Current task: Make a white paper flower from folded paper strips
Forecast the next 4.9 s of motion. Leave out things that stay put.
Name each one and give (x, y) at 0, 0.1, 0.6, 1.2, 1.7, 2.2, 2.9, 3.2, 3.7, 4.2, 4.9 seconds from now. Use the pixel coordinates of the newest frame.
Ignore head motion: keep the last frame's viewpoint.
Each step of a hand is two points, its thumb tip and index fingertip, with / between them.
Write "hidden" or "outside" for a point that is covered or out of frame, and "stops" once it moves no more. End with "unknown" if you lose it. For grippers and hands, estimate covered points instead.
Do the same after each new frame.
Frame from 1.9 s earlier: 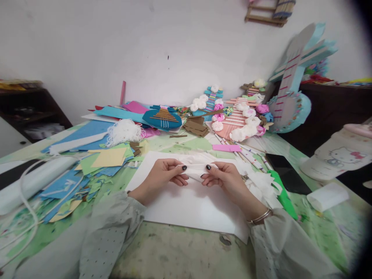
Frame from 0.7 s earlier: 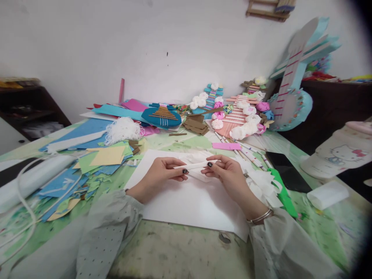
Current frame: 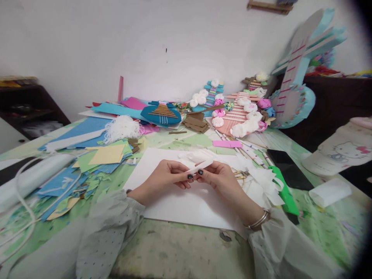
left hand: (193, 175)/(193, 176) (194, 176)/(194, 177) (193, 174)/(194, 182) (194, 177)/(194, 181) (194, 175)/(196, 181) (194, 173)/(193, 183) (197, 176)/(197, 187) (194, 174)/(192, 186) (194, 170)/(197, 178) (196, 171)/(199, 178) (191, 171)/(198, 172)
right hand: (200, 172)/(196, 168) (199, 170)/(196, 170) (203, 165)/(201, 171) (201, 168)/(199, 172) (200, 170)/(197, 174) (202, 168)/(198, 169) (199, 170)/(194, 170) (204, 165)/(201, 171) (217, 155)/(210, 159) (210, 160)/(204, 164) (211, 158)/(210, 171)

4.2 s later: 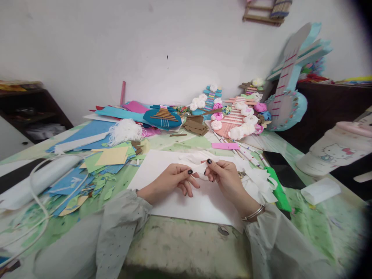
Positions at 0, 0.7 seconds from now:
right hand: (209, 161)/(203, 164) (210, 159)/(209, 170)

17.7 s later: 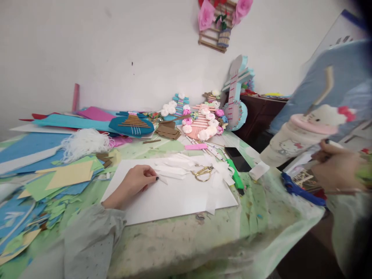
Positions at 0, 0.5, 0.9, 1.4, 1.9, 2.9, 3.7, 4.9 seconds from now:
white tissue paper strip: (171, 172) (171, 172) (171, 172) (171, 172) (171, 172) (170, 173) (171, 180) (171, 184)
thin white stick: (160, 179) (161, 179) (160, 177) (155, 175) (167, 185) (170, 178) hidden hidden
left hand: (158, 177)/(156, 178) (158, 176)/(156, 178) (158, 175)/(156, 177) (141, 173)/(152, 165) (158, 187)/(156, 184) (160, 179)/(160, 181) (165, 181)/(167, 175) (169, 183)/(172, 179)

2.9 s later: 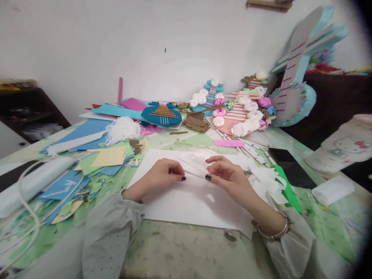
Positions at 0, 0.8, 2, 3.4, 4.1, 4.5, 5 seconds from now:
white tissue paper strip: (195, 170) (196, 180) (195, 184) (200, 178) (201, 177) (200, 174) (202, 172)
left hand: (183, 177)/(184, 178) (190, 182)/(192, 173) (194, 185)/(197, 179) (193, 178)/(194, 174) (194, 177)/(195, 177) (192, 169)/(192, 171) (186, 170)/(192, 167)
right hand: (208, 175)/(209, 176) (207, 185)/(205, 174) (204, 183)/(201, 181) (209, 176)/(211, 174) (208, 177)/(207, 176) (213, 174)/(208, 169) (220, 174)/(215, 169)

